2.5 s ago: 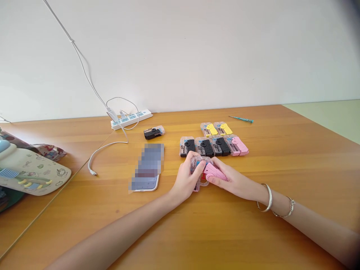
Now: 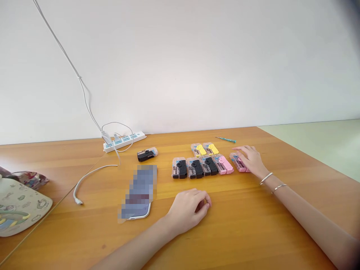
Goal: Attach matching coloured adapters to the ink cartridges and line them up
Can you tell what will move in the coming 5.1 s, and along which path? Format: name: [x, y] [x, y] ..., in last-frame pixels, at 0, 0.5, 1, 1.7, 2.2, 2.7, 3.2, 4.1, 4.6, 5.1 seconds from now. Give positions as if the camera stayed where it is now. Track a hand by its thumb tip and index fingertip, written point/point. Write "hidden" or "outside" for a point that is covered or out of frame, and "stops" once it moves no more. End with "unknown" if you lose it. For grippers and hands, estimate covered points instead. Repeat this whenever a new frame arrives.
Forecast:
clear toy body with pink tip: [220, 164] [224, 169] [209, 169] [196, 192] [195, 190] [195, 182] [206, 201] [199, 210] stops
pink plastic grip attachment: [227, 164] [232, 170] [218, 173] [209, 182] [208, 180] [215, 172] [215, 173] [204, 183] [200, 181] [198, 180]
left hand: [205, 205]/[209, 208] [206, 209]/[210, 210] [196, 183]/[197, 178] [201, 190]/[200, 181] [200, 183]/[201, 180] [200, 183]/[200, 175] [210, 206]/[209, 197] [201, 186]/[204, 191] [200, 188]/[198, 199] [199, 189]/[192, 201]
right hand: [237, 153]/[232, 151] [224, 181]/[227, 166] [212, 185]/[216, 164] [213, 184]/[203, 174] [210, 180]/[203, 171] [218, 173]/[213, 169] [217, 175]/[212, 169] [210, 182]/[215, 188] [207, 188]/[207, 185] [207, 190]/[210, 195]

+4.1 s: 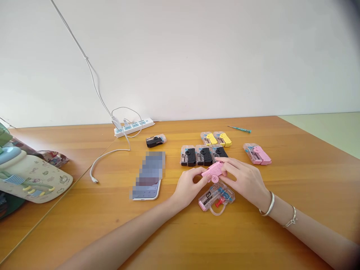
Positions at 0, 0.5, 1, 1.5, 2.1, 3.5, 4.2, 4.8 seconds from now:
pink plastic grip attachment: [214, 172] [210, 170] [208, 169] [204, 168] [201, 163] [205, 163] [208, 160] [205, 168]
left hand: [211, 175]/[213, 180] [210, 177]/[206, 187] [209, 177]/[200, 189] [202, 171]/[197, 185] [197, 166]/[196, 180] [205, 171]/[203, 181] [206, 172]/[207, 171] [205, 169]/[209, 163]
right hand: [220, 171]/[225, 177] [217, 177]/[217, 175] [217, 179]/[219, 184] [209, 177]/[212, 181] [207, 168]/[208, 173] [209, 171]/[210, 174] [212, 168]/[212, 168] [215, 169]/[209, 170]

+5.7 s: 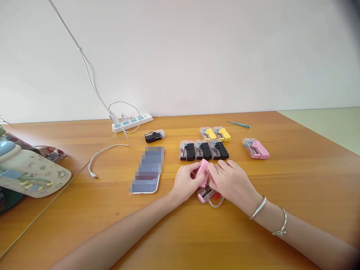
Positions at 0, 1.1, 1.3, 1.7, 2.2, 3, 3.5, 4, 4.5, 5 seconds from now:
clear toy body with pink tip: [210, 194] [210, 194] [210, 194] [210, 194] [210, 194] [216, 188] [202, 167] [197, 163] [199, 165] [201, 165]
pink plastic grip attachment: [202, 172] [203, 166] [202, 165] [201, 164] [200, 164] [229, 150] [222, 152] [217, 165] [214, 171] [215, 173]
left hand: [206, 169]/[200, 180] [203, 163]/[203, 173] [202, 162]/[205, 171] [205, 162]/[206, 169] [205, 166]/[197, 176] [222, 196]/[219, 177] [209, 169]/[203, 154] [201, 161]/[195, 154] [203, 163]/[199, 156] [205, 165]/[201, 158]
right hand: [210, 171]/[212, 173] [214, 159]/[214, 165] [214, 160]/[210, 161] [210, 166]/[207, 166] [208, 165]/[210, 170] [225, 146]/[222, 148] [226, 146]/[216, 148] [207, 168]/[212, 160] [206, 167]/[206, 166] [206, 170]/[203, 167]

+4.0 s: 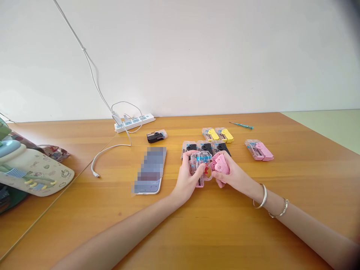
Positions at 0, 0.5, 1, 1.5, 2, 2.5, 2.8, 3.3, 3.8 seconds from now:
clear toy body with pink tip: [201, 165] [203, 167] [205, 167] [204, 169] [204, 169] [211, 166] [221, 157] [240, 147] [236, 150]
pink plastic grip attachment: [220, 167] [217, 173] [219, 175] [219, 177] [218, 176] [221, 170] [232, 162] [249, 150] [245, 154]
left hand: [204, 162]/[198, 155] [206, 165]/[202, 158] [208, 167]/[204, 159] [208, 168]/[206, 160] [208, 167]/[206, 161] [208, 168]/[206, 158] [208, 169]/[212, 165] [214, 185]/[220, 191] [214, 188]/[219, 192]
right hand: [210, 169]/[215, 161] [209, 169]/[209, 168] [209, 172]/[206, 168] [209, 174]/[208, 173] [207, 173]/[208, 172] [216, 163]/[212, 165] [226, 149]/[223, 148] [243, 137]/[238, 137] [238, 139]/[233, 140]

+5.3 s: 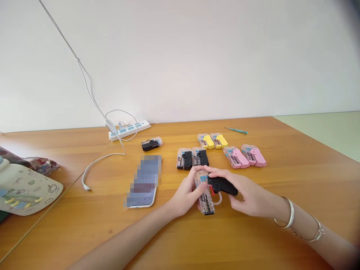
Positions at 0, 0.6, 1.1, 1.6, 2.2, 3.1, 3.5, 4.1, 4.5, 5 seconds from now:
clear toy body with black tip: [205, 192] [206, 192] [210, 185] [209, 203] [212, 217] stops
black plastic grip attachment: [223, 185] [218, 181] [226, 172] [231, 169] [215, 186] [203, 167] [202, 168] [213, 179] [208, 186] [207, 189]
small black plastic cap: hidden hidden hidden hidden hidden hidden [211, 170] [212, 175] [213, 179] [213, 184]
left hand: [209, 182]/[208, 171] [209, 181]/[209, 170] [210, 178]/[206, 165] [210, 197]/[217, 187] [212, 188]/[209, 192] [202, 178]/[195, 190] [200, 174]/[199, 186] [208, 185]/[214, 184] [204, 179]/[213, 184] [206, 186]/[212, 188]
right hand: [234, 196]/[208, 175] [225, 181]/[209, 170] [230, 174]/[218, 164] [234, 170]/[225, 163] [221, 186]/[226, 192] [211, 180]/[213, 184] [218, 170]/[215, 174] [219, 179]/[210, 176] [218, 182]/[209, 179] [217, 186]/[214, 182]

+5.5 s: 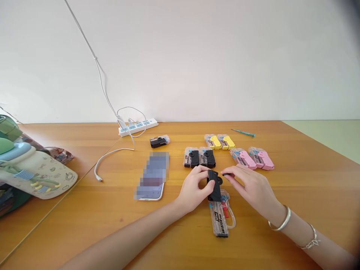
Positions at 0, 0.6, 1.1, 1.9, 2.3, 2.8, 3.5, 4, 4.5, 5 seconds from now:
black plastic grip attachment: [214, 185] [213, 183] [214, 184] [213, 185] [213, 186] [217, 172] [211, 167] [207, 164] [210, 168] [215, 170]
left hand: [213, 180]/[220, 183] [213, 177]/[219, 179] [214, 178]/[218, 179] [217, 180]/[218, 184] [216, 183]/[217, 184] [213, 179]/[219, 177] [211, 170]/[214, 172] [205, 168]/[208, 173] [209, 172]/[211, 175] [213, 177]/[215, 182]
right hand: [229, 175]/[223, 176] [225, 181]/[219, 179] [222, 183]/[220, 179] [223, 184]/[220, 184] [223, 184]/[222, 186] [227, 179]/[225, 177] [224, 181]/[216, 176] [223, 180]/[211, 178] [223, 178]/[221, 178] [222, 178]/[221, 177]

